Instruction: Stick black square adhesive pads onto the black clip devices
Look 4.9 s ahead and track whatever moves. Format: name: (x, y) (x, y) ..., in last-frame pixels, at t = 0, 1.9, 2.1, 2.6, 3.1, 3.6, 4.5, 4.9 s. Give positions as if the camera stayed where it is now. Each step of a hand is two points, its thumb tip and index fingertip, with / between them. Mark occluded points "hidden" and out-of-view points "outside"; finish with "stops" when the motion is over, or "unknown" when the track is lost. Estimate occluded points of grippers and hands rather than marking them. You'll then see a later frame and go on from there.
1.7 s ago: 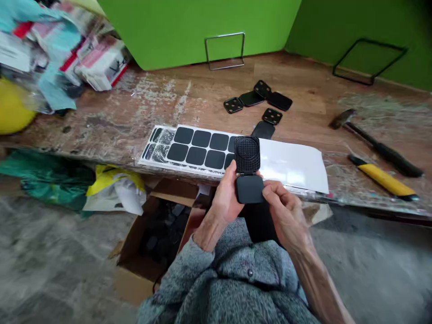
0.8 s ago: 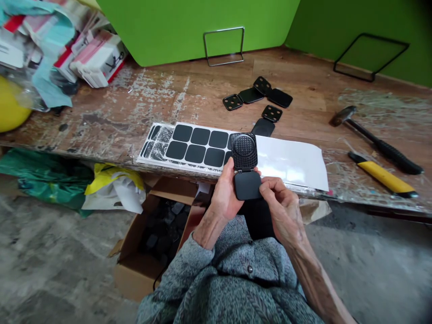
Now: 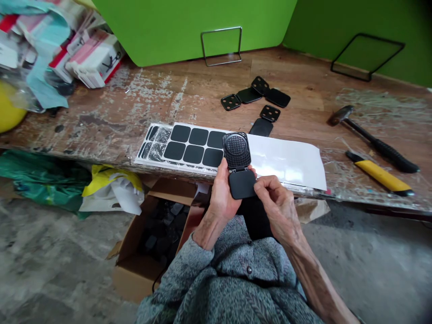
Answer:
black square adhesive pad: (225, 158) (225, 158) (225, 158) (235, 159) (240, 159) (241, 160) (241, 158) (286, 144)
black square adhesive pad: (229, 141) (229, 141) (229, 141) (240, 140) (242, 146) (241, 147) (243, 141) (243, 141)
black square adhesive pad: (212, 157) (212, 157) (212, 157) (215, 159) (221, 158) (226, 162) (222, 158) (222, 158)
left hand: (226, 159)/(246, 162) (173, 202)/(173, 204) (216, 182)/(218, 177) (218, 167)/(223, 169) (235, 166)/(229, 168) (236, 168)/(235, 165) (241, 158)/(234, 156) (250, 130)/(253, 114)
right hand: (257, 186)/(256, 191) (259, 119)/(258, 113) (247, 142)/(245, 138) (258, 127)/(263, 134) (240, 171)/(237, 168) (245, 170)/(239, 174) (241, 179)/(234, 172) (292, 149)/(288, 156)

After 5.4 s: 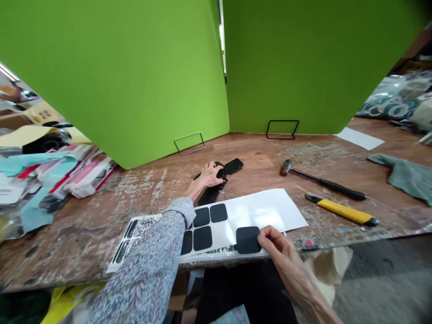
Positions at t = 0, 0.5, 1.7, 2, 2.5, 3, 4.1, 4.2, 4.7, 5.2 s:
black hinged clip device: (225, 169) (228, 204) (234, 247) (232, 258) (219, 239) (218, 240) (222, 242) stops
black square adhesive pad: (248, 239) (267, 177) (235, 193) (233, 199) (256, 218) (255, 271) (230, 268) stops
left hand: (222, 182)/(224, 170) (218, 194)/(220, 185) (240, 249)/(243, 258) (237, 263)/(241, 269) (215, 236)/(227, 237) (204, 231)/(226, 233) (211, 234)/(231, 236) (211, 233)/(231, 237) (212, 236)/(229, 237) (211, 236)/(227, 238)
right hand: (260, 235)/(262, 243) (264, 195)/(269, 186) (238, 213)/(244, 202) (235, 221)/(243, 209) (264, 222)/(267, 218) (266, 272)/(272, 277) (239, 263)/(241, 271) (239, 263)/(242, 272) (238, 264)/(244, 274) (238, 263)/(239, 269)

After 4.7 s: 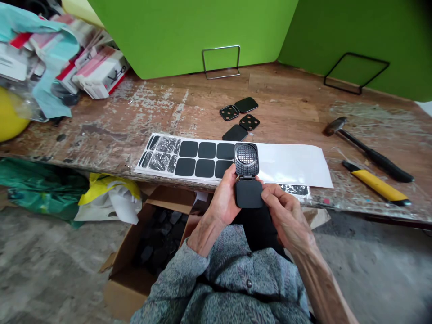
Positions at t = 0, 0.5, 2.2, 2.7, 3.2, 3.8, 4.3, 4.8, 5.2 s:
black hinged clip device: (248, 172) (247, 172) (162, 231) hidden hidden hidden hidden hidden hidden
black square adhesive pad: (250, 193) (248, 194) (160, 251) hidden hidden hidden hidden hidden hidden
black square adhesive pad: (230, 152) (230, 152) (230, 152) (230, 152) (265, 139) (263, 148) (263, 149) (278, 147) (246, 156)
black square adhesive pad: (223, 169) (223, 169) (223, 169) (223, 169) (237, 162) (240, 167) (238, 170) (222, 165) (220, 168)
white backing sheet of black pads: (263, 164) (263, 164) (263, 164) (263, 164) (261, 161) (260, 170) (259, 171) (249, 164) (262, 162)
left hand: (238, 164)/(258, 169) (237, 164)/(256, 169) (167, 233)/(166, 226) unknown
right hand: (264, 192)/(266, 201) (263, 192)/(261, 197) (245, 191)/(246, 190) (242, 150)/(240, 147) (261, 125)/(265, 134) (256, 158)/(254, 158) (258, 160)/(254, 161) (283, 152)/(278, 156) (254, 176)/(245, 172)

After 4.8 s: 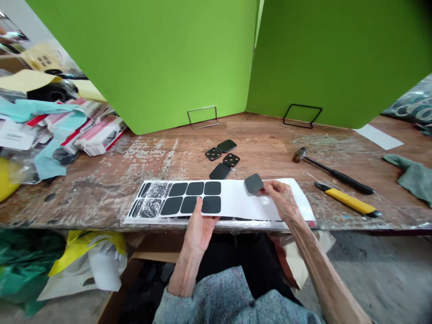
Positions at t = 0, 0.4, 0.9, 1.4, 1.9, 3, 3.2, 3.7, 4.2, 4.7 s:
black hinged clip device: (225, 166) (225, 166) (227, 163) (238, 163) (227, 190) (229, 205) (226, 205) (230, 211) (232, 213) (233, 214)
black square adhesive pad: (254, 184) (226, 198) (261, 188) (285, 155) (222, 199) (252, 231) (255, 228) (241, 234) (237, 236) (237, 235)
left hand: (201, 200)/(210, 198) (231, 207)/(226, 205) (229, 173)/(226, 161) (236, 175)/(238, 154) (221, 184)/(230, 186) (215, 193)/(235, 197) (214, 195)/(234, 197) (217, 204)/(239, 207) (219, 207)/(240, 208) (219, 208)/(240, 208)
right hand: (262, 185)/(259, 188) (239, 213)/(230, 210) (274, 192)/(272, 198) (280, 176)/(282, 168) (238, 219)/(235, 205) (266, 231)/(265, 227) (267, 228)/(267, 234) (254, 228)/(252, 237) (248, 231)/(249, 239) (249, 230)/(249, 239)

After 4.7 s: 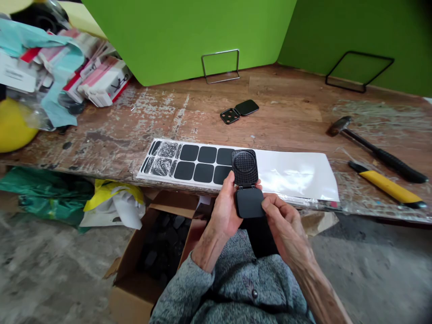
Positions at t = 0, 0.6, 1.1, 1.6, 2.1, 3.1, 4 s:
black hinged clip device: (246, 182) (247, 181) (246, 180) (244, 180) (241, 179) (158, 228) hidden
black square adhesive pad: (250, 202) (249, 202) (248, 202) (246, 201) (243, 200) (161, 246) hidden
left hand: (233, 173)/(258, 176) (233, 172)/(257, 176) (233, 171)/(255, 178) (230, 171)/(254, 172) (226, 170)/(252, 174) (157, 224)/(160, 220) (211, 187)/(212, 194)
right hand: (265, 199)/(264, 208) (263, 200)/(261, 206) (261, 201)/(261, 208) (259, 201)/(260, 208) (257, 200)/(258, 206) (232, 165)/(233, 154) (235, 154)/(234, 154)

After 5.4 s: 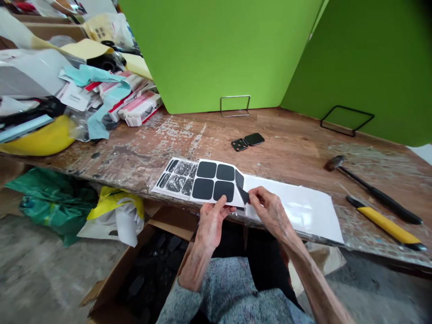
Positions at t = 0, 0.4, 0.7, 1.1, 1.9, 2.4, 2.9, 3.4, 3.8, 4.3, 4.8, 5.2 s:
black hinged clip device: (247, 142) (247, 142) (247, 142) (249, 138) (261, 201) (247, 195) stops
black square adhesive pad: (243, 194) (257, 189) (244, 198) (270, 197) (290, 164) (277, 225) (286, 227) (254, 220) (253, 220) stops
left hand: (230, 196)/(225, 198) (234, 198)/(234, 208) (245, 195)/(242, 192) (250, 145)/(249, 137) (258, 195)/(268, 197) (237, 186)/(256, 191) (237, 187)/(258, 194) (238, 189)/(258, 193) (239, 190)/(260, 195) (237, 190)/(258, 196) (237, 191)/(259, 196) (238, 190)/(255, 198)
right hand: (252, 194)/(249, 200) (272, 200)/(264, 197) (256, 204)/(255, 200) (286, 198)/(282, 206) (301, 179)/(300, 174) (296, 230)/(301, 208) (301, 228)/(300, 234) (270, 219)/(270, 228) (268, 221)/(269, 231) (266, 219)/(267, 230) (265, 219)/(265, 228) (264, 219)/(263, 226)

